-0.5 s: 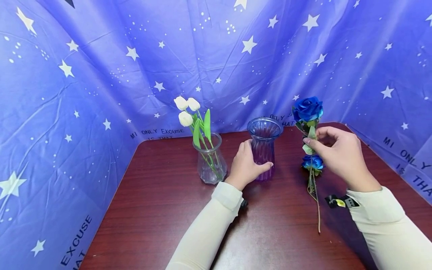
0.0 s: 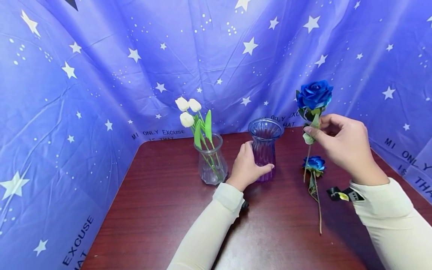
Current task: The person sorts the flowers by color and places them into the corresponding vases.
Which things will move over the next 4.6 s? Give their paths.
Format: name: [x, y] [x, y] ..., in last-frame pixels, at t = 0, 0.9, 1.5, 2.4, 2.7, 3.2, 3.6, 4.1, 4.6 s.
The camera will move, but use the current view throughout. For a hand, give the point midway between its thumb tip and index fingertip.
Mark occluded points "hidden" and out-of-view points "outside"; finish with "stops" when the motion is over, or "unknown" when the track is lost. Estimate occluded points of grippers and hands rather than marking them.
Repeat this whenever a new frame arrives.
blue artificial rose: [313, 107] [327, 80] [339, 64] [340, 41] [335, 41] [321, 55] [308, 64] [288, 74] [276, 88]
right hand: [316, 129] [322, 106] [329, 96] [327, 75] [320, 75] [310, 83] [300, 90] [287, 97] [277, 107]

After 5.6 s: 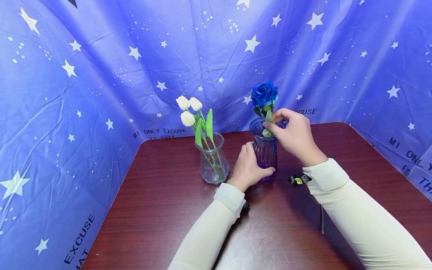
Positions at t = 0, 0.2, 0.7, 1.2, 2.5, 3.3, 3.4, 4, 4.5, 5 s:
blue artificial rose: [265, 104] [264, 104] [261, 109] [261, 110] [259, 120] stops
blue artificial rose: [322, 221] [322, 221] [322, 221] [322, 221] [322, 221] [322, 221] [322, 221] [322, 221] [322, 221] [315, 169]
right hand: [274, 122] [274, 123] [272, 125] [273, 124] [279, 118] [301, 127] [303, 130] [307, 149] [314, 155] [324, 161]

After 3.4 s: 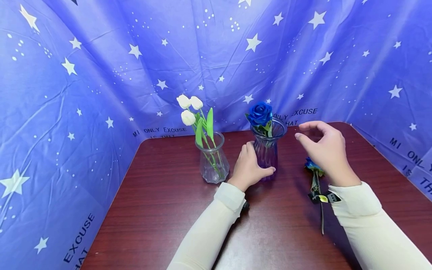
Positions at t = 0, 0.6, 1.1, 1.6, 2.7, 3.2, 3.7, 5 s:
blue artificial rose: [314, 170] [314, 170] [314, 170] [318, 170] [318, 170] [317, 171] [317, 170] [321, 158]
right hand: [304, 130] [308, 149] [315, 155] [325, 161] [326, 175] [323, 178] [323, 181] [323, 169]

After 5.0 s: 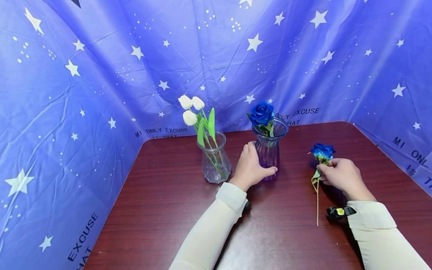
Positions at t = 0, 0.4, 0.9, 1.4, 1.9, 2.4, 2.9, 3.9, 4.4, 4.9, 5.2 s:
blue artificial rose: [323, 157] [321, 153] [330, 141] [338, 129] [343, 117] [348, 105] [358, 89] [365, 65] [359, 63] [353, 60] [336, 66]
right hand: [326, 168] [326, 163] [333, 151] [339, 138] [343, 129] [347, 117] [352, 102] [351, 78] unknown

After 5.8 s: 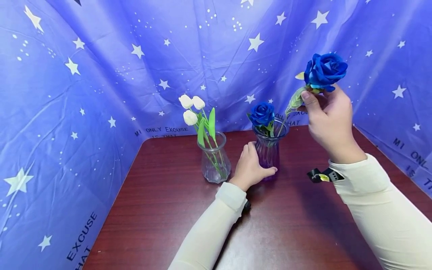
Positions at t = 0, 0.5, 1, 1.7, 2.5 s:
blue artificial rose: [319, 83] [301, 96] [288, 109] [285, 115] [290, 118]
right hand: [309, 88] [298, 104] [290, 113] [287, 122] [295, 116]

